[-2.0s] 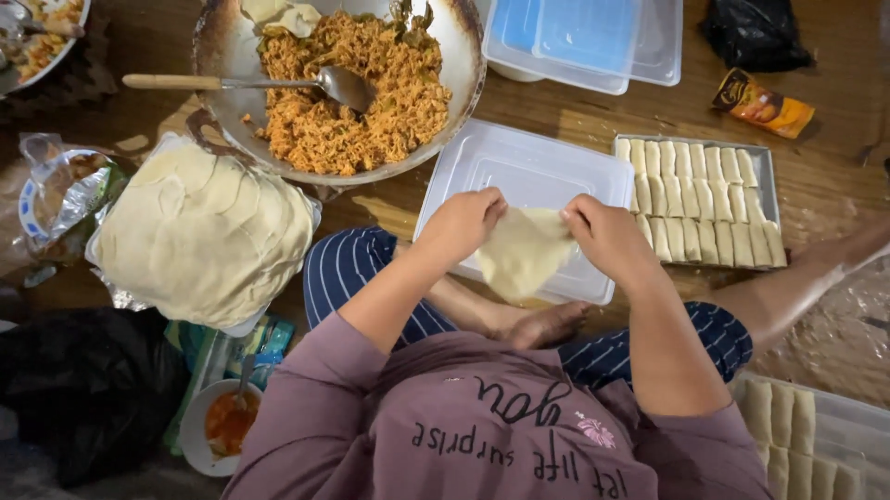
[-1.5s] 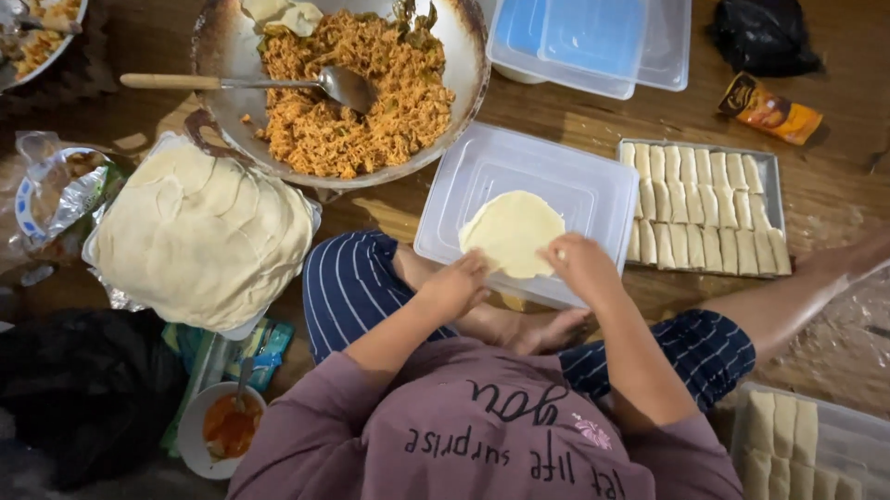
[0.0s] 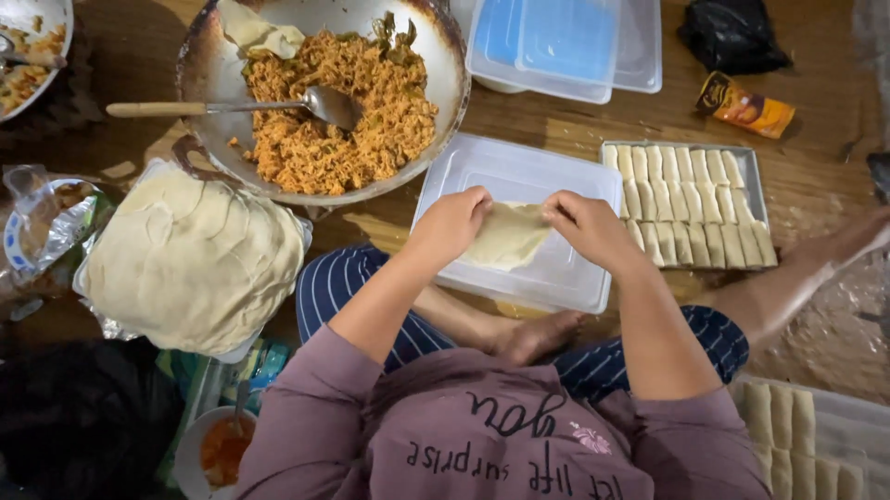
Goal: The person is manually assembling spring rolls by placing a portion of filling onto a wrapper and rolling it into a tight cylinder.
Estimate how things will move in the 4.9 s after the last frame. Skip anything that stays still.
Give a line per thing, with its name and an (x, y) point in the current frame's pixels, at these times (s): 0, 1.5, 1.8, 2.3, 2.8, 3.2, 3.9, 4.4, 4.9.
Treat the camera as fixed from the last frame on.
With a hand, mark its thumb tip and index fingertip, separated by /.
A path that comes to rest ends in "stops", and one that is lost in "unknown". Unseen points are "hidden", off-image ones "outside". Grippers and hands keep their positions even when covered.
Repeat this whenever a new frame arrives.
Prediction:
pale round spring roll wrapper: (506, 236) (436, 225) (436, 225) (454, 204) (487, 204) (486, 203) (484, 203) (484, 205) (486, 210)
portion of orange shredded filling: hidden (375, 143) (390, 148) (429, 128) (488, 220) stops
left hand: (486, 207)/(489, 210) (426, 189)/(424, 182) (432, 191)/(430, 183) (441, 191)/(437, 183) (470, 209)/(472, 197) (476, 225)/(475, 207) (468, 245)/(473, 216) (470, 235)/(467, 209) (460, 258)/(455, 244)
right hand: (550, 218)/(547, 215) (374, 142)/(371, 139) (378, 161)/(389, 138) (428, 126)/(431, 117) (488, 226)/(493, 208) (502, 222)/(494, 209) (484, 240)/(483, 209) (500, 238)/(501, 229) (488, 261)/(491, 256)

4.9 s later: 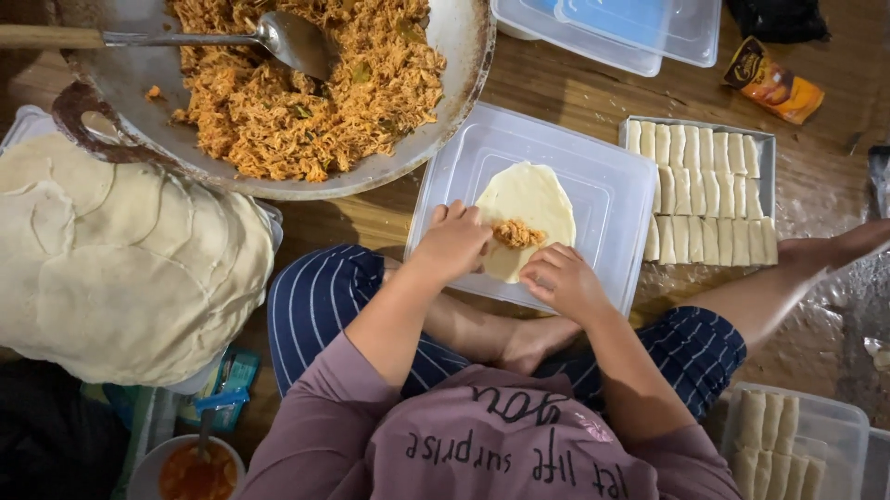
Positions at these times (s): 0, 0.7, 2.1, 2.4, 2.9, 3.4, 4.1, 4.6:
pale round spring roll wrapper: (524, 218) (527, 215) (531, 201) (542, 206) (534, 200) (533, 200) (544, 190) (559, 178)
left hand: (482, 267)/(478, 252) (489, 260)/(483, 247) (493, 220)/(500, 216) (514, 247)/(520, 224) (510, 250)/(521, 222) (506, 246)/(508, 223) (514, 221)/(514, 199) (534, 187)/(539, 177)
right hand: (522, 281)/(526, 274) (521, 271)/(524, 266) (522, 253)/(528, 208) (565, 262)/(568, 249) (538, 240)/(538, 236) (524, 245)/(526, 226) (543, 223)/(544, 211) (568, 193)/(559, 187)

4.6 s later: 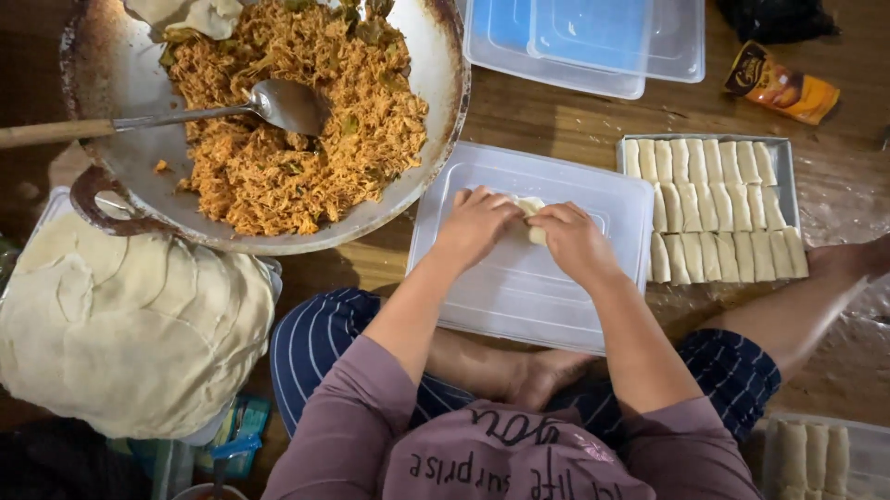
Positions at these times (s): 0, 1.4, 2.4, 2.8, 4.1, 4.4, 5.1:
pale round spring roll wrapper: (530, 217) (544, 213) (717, 228) (759, 210) hidden hidden hidden
pale round spring roll wrapper: hidden hidden hidden hidden hidden (17, 386) outside
left hand: (510, 227)/(515, 217) (524, 228)/(529, 223) (539, 253)/(579, 271) (527, 244)/(548, 246) (36, 374)/outside (45, 385)/(20, 391) (63, 402)/(48, 412)
right hand: (544, 229)/(535, 224) (546, 217)/(557, 193) (734, 223)/(741, 219) (768, 213)/(782, 203) unknown

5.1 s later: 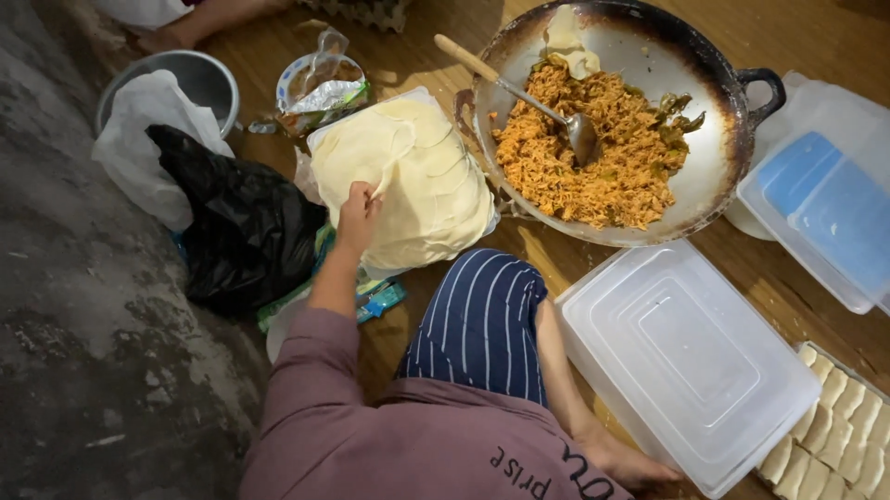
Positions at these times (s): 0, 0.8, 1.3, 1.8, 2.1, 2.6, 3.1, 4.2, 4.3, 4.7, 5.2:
pale round spring roll wrapper: (370, 164) (611, 355) (701, 410) (724, 351) (690, 348) (651, 335) (624, 322) (639, 319) (640, 318) (655, 323) (666, 326)
portion of orange shredded filling: hidden hidden hidden hidden hidden hidden (608, 187) (651, 197) (651, 195) (691, 222) (671, 333)
left hand: (380, 196)/(371, 194) (598, 328)/(594, 321) (664, 347)/(664, 350) (677, 332)/(674, 330) (613, 338)/(632, 326) (663, 309)/(670, 291) (641, 294)/(645, 291) (643, 306)/(649, 292) (641, 305)/(649, 291) (644, 292)/(650, 279) (656, 318)/(663, 311)

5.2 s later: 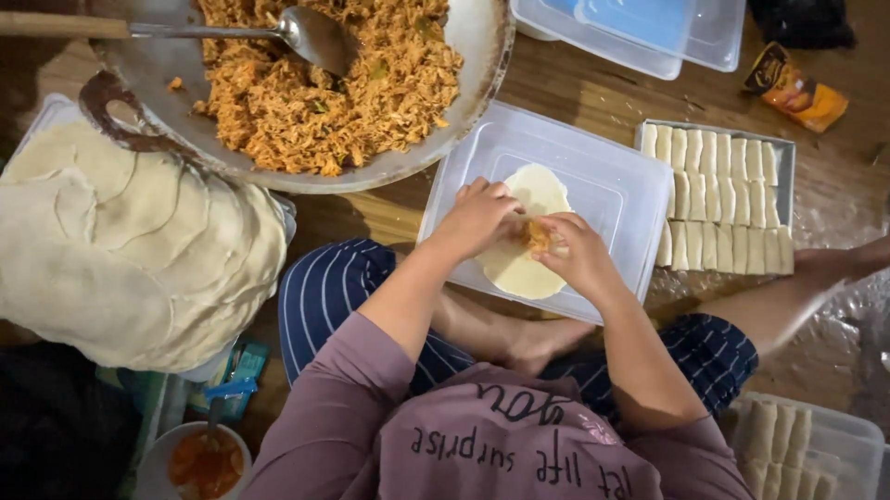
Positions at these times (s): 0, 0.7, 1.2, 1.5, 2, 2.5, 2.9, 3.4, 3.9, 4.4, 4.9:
pale round spring roll wrapper: (528, 231) (535, 232) (532, 233) (532, 233) (528, 228) (532, 223) (532, 225) (551, 222) (543, 211) (548, 209) (555, 199)
portion of orange shredded filling: (537, 236) (530, 252) (526, 252) (520, 252) (522, 243) hidden hidden hidden hidden hidden hidden
left hand: (515, 229)/(517, 214) (518, 240)/(515, 239) (507, 261)/(513, 235) (503, 263)/(503, 233) (485, 273)/(483, 262) (494, 239)/(493, 230) (481, 253)/(473, 249) (526, 256)/(527, 247) (514, 262)/(527, 230) (526, 240)/(523, 220) (531, 222)/(530, 205)
right hand: (536, 260)/(540, 222) (553, 265)/(553, 259) (536, 273)/(537, 246) (544, 269)/(542, 254) (534, 294)/(534, 287) (524, 263)/(522, 251) (514, 265)/(508, 247) (580, 273)/(583, 264) (549, 246)/(546, 244) (543, 252)/(551, 235) (564, 235)/(566, 217)

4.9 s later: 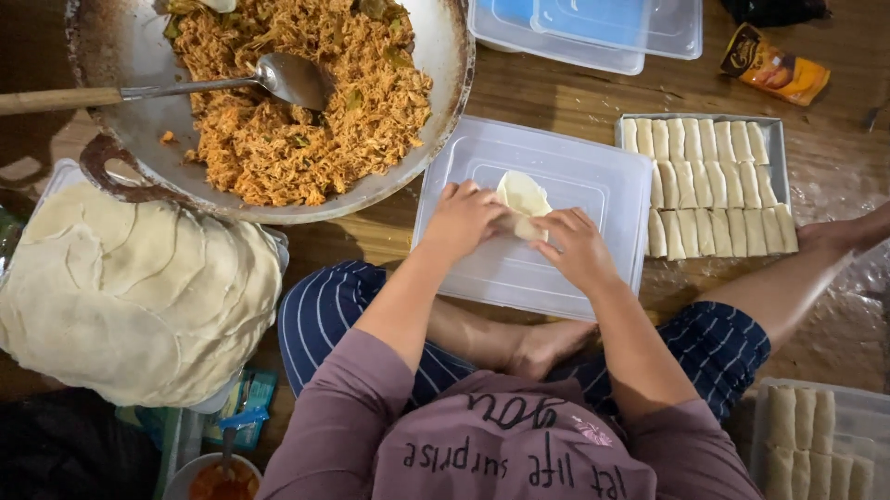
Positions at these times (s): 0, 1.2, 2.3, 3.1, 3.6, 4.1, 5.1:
pale round spring roll wrapper: (523, 207) (547, 185) (627, 212) (786, 190) hidden hidden hidden
left hand: (502, 232)/(501, 216) (519, 181)/(528, 168) (572, 206)/(619, 252) (565, 223)/(585, 238) (507, 279)/(519, 238) (36, 311)/outside outside
right hand: (535, 241)/(535, 224) (561, 195)/(554, 179) (655, 206)/(627, 195) (776, 194)/(789, 185) unknown

